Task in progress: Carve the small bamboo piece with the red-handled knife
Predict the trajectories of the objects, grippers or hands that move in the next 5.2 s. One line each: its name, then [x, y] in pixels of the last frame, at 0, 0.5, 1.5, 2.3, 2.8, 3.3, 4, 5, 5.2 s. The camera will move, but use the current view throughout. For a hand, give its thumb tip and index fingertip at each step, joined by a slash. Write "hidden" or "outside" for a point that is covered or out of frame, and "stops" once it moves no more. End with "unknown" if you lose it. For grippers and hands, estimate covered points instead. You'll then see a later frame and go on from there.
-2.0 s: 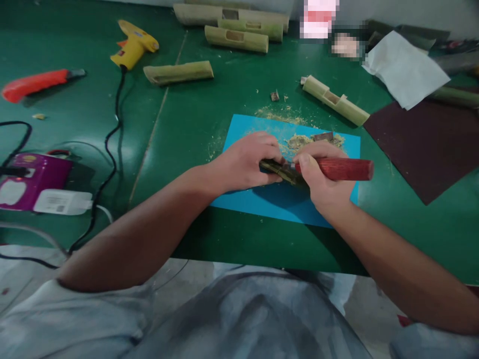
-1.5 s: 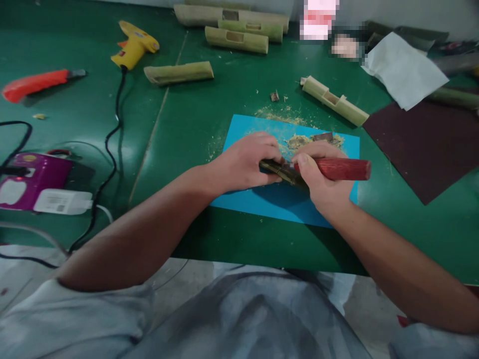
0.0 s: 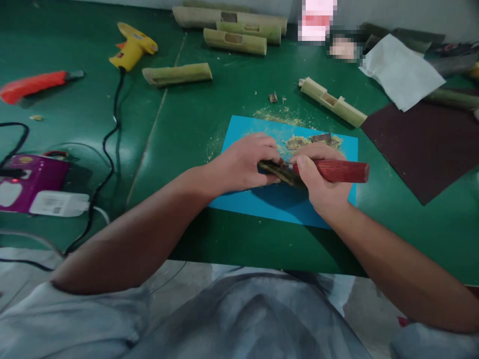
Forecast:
right hand: [296, 157]/[293, 171] [295, 159]/[296, 178] [293, 160]/[291, 175] [295, 159]/[291, 172] [290, 161]/[291, 177] [300, 160]/[299, 178] [296, 161]/[294, 174] [302, 161]/[303, 181] [304, 160]/[303, 178]

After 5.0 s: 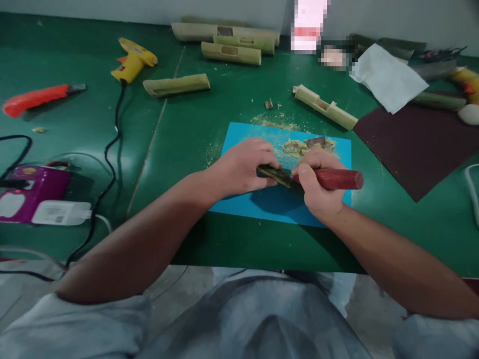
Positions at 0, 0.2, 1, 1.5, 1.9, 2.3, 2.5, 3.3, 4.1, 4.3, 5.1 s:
red-handled carving knife: [328, 178] [327, 177] [338, 195] [347, 179] [354, 166] [361, 155] [362, 158] [331, 164] [327, 164] stops
small dark green bamboo piece: [281, 177] [282, 176] [288, 176] [292, 182] [291, 181] [297, 181] [296, 182] [289, 179] [287, 177] [285, 175] [283, 175]
left hand: [275, 179]/[275, 174] [275, 180]/[276, 173] [282, 178]/[285, 170] [288, 184]/[291, 174] [283, 182]/[286, 177] [284, 183]/[288, 175] [284, 182]/[288, 175] [283, 182]/[285, 173] [280, 182]/[283, 173] [277, 177]/[281, 169] [275, 175]/[276, 171]
right hand: [298, 163]/[300, 182] [300, 162]/[299, 179] [301, 185]/[301, 189] unknown

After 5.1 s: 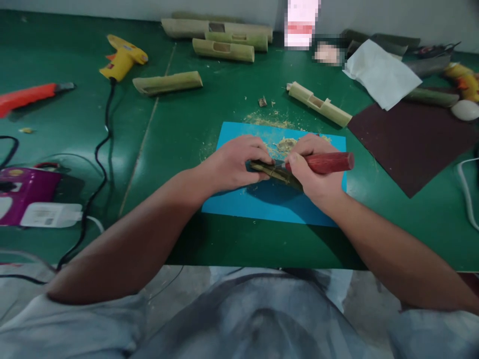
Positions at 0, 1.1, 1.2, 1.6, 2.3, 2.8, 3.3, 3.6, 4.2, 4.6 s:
red-handled carving knife: [317, 163] [317, 161] [317, 162] [323, 165] [319, 164] [317, 161] [319, 167] [337, 162] [316, 160] [321, 167]
right hand: [286, 152]/[294, 171] [288, 148]/[290, 166] [287, 149]/[291, 166] [294, 152]/[296, 172] [290, 152]/[292, 170] [282, 155]/[285, 166] [288, 155]/[292, 172] [307, 147]/[301, 165] [285, 152]/[288, 165] [290, 153]/[292, 171]

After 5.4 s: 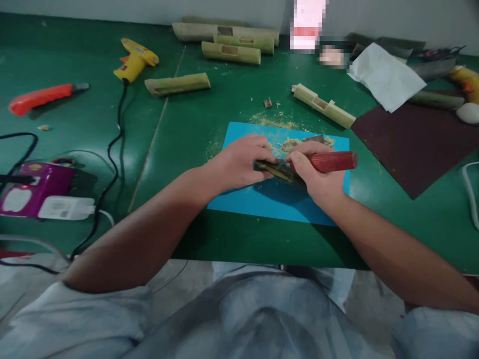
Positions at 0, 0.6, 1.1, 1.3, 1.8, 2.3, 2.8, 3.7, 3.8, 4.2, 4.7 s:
red-handled carving knife: [322, 162] [326, 161] [321, 162] [333, 165] [321, 162] [332, 163] [323, 162] [322, 162] [324, 165] [325, 164] [321, 165]
right hand: [288, 150]/[291, 166] [298, 147]/[295, 164] [288, 155]/[294, 172] [302, 150]/[301, 169] [290, 151]/[293, 168] [303, 148]/[299, 165] [287, 152]/[291, 169] [288, 155]/[294, 172] [293, 156]/[295, 172] [292, 153]/[293, 168] [288, 155]/[295, 173]

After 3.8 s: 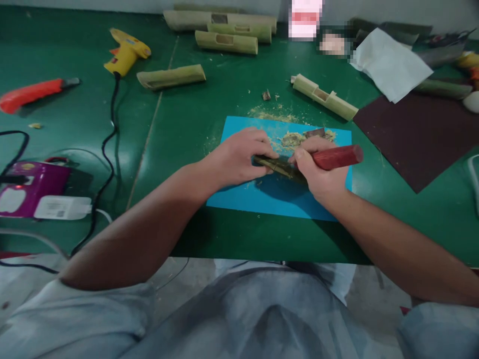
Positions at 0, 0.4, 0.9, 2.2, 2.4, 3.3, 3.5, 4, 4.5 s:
red-handled carving knife: [326, 159] [328, 157] [323, 159] [343, 158] [344, 157] [335, 165] [326, 169] [314, 159] [284, 133]
left hand: [275, 166]/[275, 163] [274, 168]/[274, 163] [272, 167]/[275, 163] [272, 167]/[277, 164] [271, 167]/[278, 163] [275, 169]/[277, 160] [294, 170]/[299, 136] [318, 170]/[311, 161] [306, 156]/[287, 157]
right hand: [294, 149]/[296, 166] [292, 146]/[293, 162] [289, 148]/[296, 168] [315, 140]/[308, 163] [315, 141]/[308, 162] [299, 152]/[302, 170] [288, 157]/[299, 170] unknown

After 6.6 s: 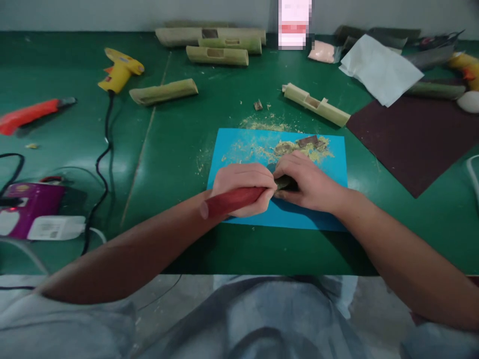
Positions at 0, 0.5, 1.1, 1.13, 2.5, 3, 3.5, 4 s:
red-handled carving knife: [238, 198] [239, 199] [240, 197] [240, 197] [223, 198] [236, 198] [230, 197] [223, 200]
left hand: [272, 188]/[276, 195] [276, 188]/[280, 191] [277, 187]/[280, 193] [278, 187]/[280, 192] [267, 187]/[270, 196] [274, 189]/[274, 198] [272, 187]/[272, 195] [268, 188]/[266, 198]

